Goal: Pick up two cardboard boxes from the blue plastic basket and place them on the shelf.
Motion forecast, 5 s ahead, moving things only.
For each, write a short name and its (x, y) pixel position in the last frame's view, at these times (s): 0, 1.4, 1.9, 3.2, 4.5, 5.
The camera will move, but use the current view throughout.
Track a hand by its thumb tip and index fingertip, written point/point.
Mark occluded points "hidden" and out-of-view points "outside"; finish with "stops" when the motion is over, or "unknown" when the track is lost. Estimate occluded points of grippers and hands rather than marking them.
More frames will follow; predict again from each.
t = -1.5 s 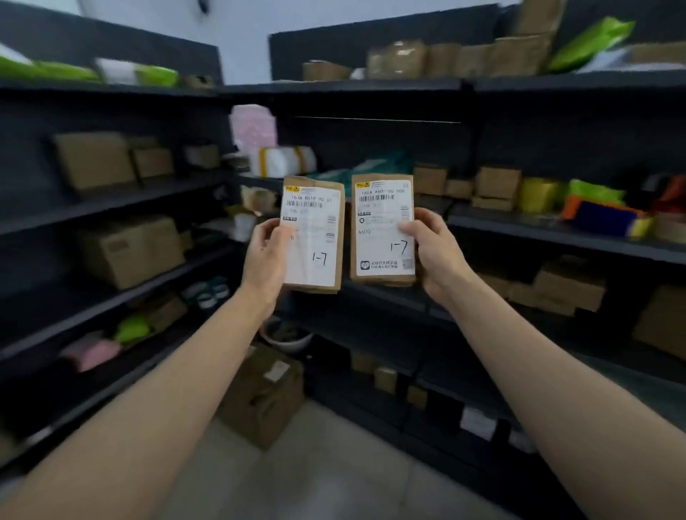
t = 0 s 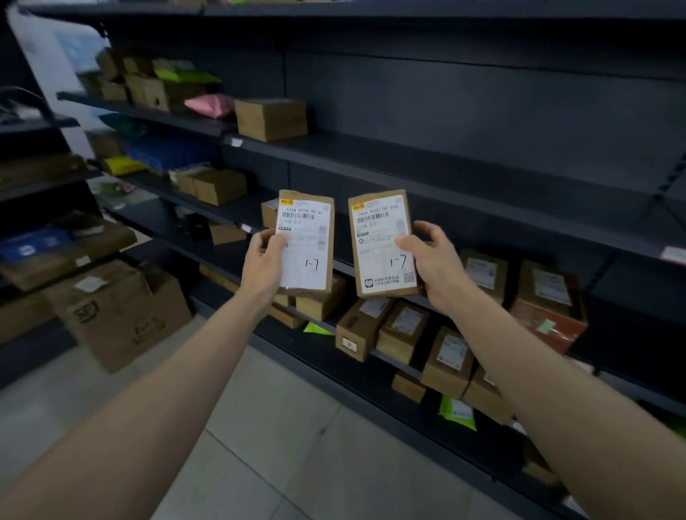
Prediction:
small cardboard box with white label marked 1-7: (305, 242) (312, 222) (318, 228) hidden hidden hidden
small cardboard box with white logo label marked 1-7: (383, 243) (337, 212) (333, 212) (330, 207) hidden hidden
left hand: (282, 233)/(279, 231) (302, 212)/(300, 215) (312, 216)/(310, 221) (483, 249)/(501, 244) unknown
right hand: (398, 241)/(410, 225) (348, 222)/(354, 228) (347, 229)/(349, 233) (498, 271)/(523, 268) unknown

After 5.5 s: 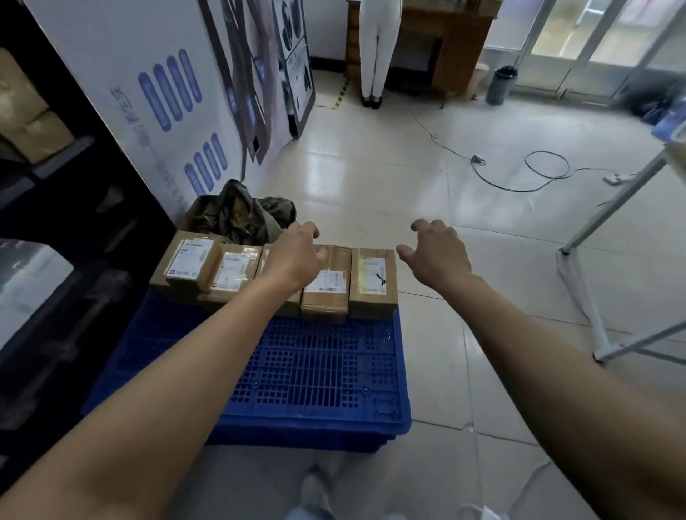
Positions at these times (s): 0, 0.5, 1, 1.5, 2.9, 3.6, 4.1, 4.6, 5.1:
taped cardboard box with red-cornered white label: (327, 283) (327, 283) (329, 279) (331, 282) (160, 118) hidden hidden hidden hidden
cardboard box with yellowish label and black mark: (373, 282) (373, 282) (372, 281) (374, 281) (283, 99) hidden hidden hidden hidden
left hand: (323, 244)/(315, 234) (329, 273)/(322, 265) (334, 285)/(307, 275) (337, 280)/(304, 277) (146, 109)/(118, 109) unknown
right hand: (400, 244)/(417, 226) (384, 276)/(397, 262) (379, 281)/(391, 272) (378, 278)/(386, 278) (304, 101)/(309, 92) unknown

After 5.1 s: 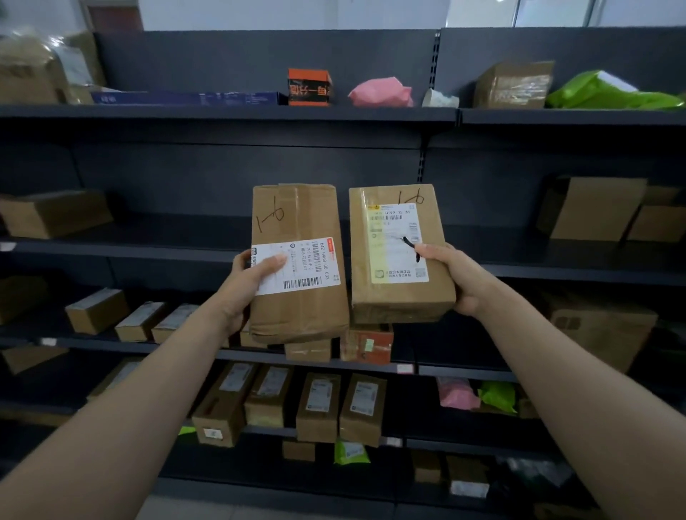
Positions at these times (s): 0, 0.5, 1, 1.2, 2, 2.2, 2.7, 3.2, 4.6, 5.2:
taped cardboard box with red-cornered white label: (298, 262) (307, 208) (315, 207) (318, 209) (270, 187) (270, 187) hidden hidden hidden hidden
cardboard box with yellowish label and black mark: (400, 253) (381, 217) (379, 217) (381, 221) (354, 215) (354, 215) hidden hidden hidden hidden
left hand: (285, 260)/(261, 253) (306, 209)/(297, 214) (316, 204)/(313, 216) (318, 204)/(314, 217) (339, 177)/(339, 167) (379, 168)/(382, 153) unknown
right hand: (412, 251)/(416, 245) (385, 206)/(388, 217) (379, 201)/(387, 216) (382, 202)/(393, 221) (351, 189)/(366, 179) (376, 187)/(394, 172) unknown

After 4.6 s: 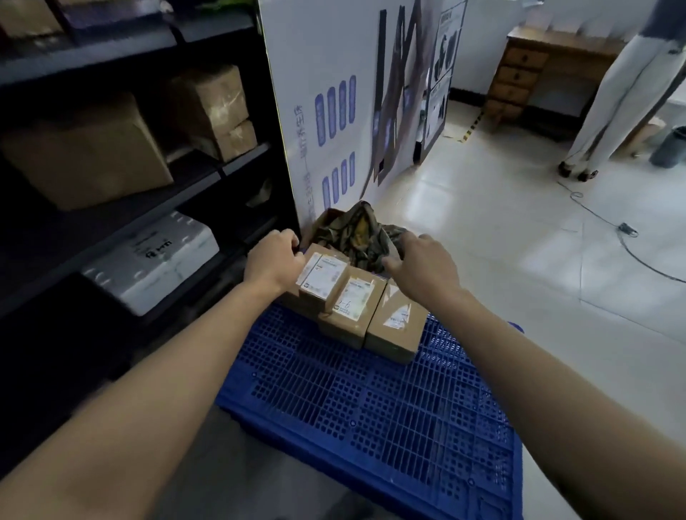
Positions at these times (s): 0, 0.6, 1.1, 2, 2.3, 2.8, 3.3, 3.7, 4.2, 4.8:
small cardboard box with faint 1-7 on its label: (323, 277) (323, 277) (325, 278) (366, 286) (369, 291) (381, 290) (384, 289) (394, 270) (356, 139) outside
cardboard box with torn label marked 1-6: (399, 319) (399, 319) (399, 319) (399, 319) (401, 319) (401, 320) (400, 320) (422, 299) (403, 186) (45, 144)
left hand: (301, 249)/(294, 242) (311, 284)/(301, 277) (325, 286)/(317, 280) (358, 286)/(362, 290) (361, 289)/(367, 291) (373, 288)/(378, 290) (376, 287)/(381, 291) (384, 268)/(390, 271) (337, 142)/(352, 145) outside
right hand: (385, 256)/(400, 250) (374, 288)/(389, 279) (375, 297)/(390, 290) (406, 310)/(430, 306) (404, 321)/(431, 316) (406, 324)/(415, 323) (408, 318)/(406, 325) (428, 295)/(443, 298) (412, 178)/(434, 184) (25, 117)/(85, 118)

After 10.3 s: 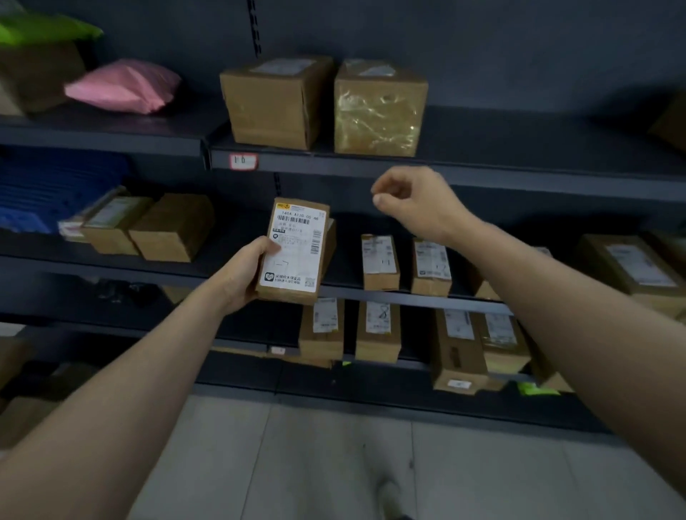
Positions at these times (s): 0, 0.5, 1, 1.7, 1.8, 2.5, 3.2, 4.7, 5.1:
small cardboard box with faint 1-7 on its label: (294, 250) (254, 258) (263, 250) (284, 244) (286, 236) (286, 236) hidden hidden hidden
left hand: (278, 247)/(291, 243) (246, 256)/(252, 259) (263, 245)/(268, 254) (280, 236)/(278, 249) (281, 237)/(271, 241) (551, 195)/(559, 168) unknown
right hand: (374, 194)/(369, 193) (343, 236)/(338, 227) (309, 246)/(305, 232) (305, 239)/(306, 225) (305, 240)/(304, 225) (581, 226)/(608, 198) unknown

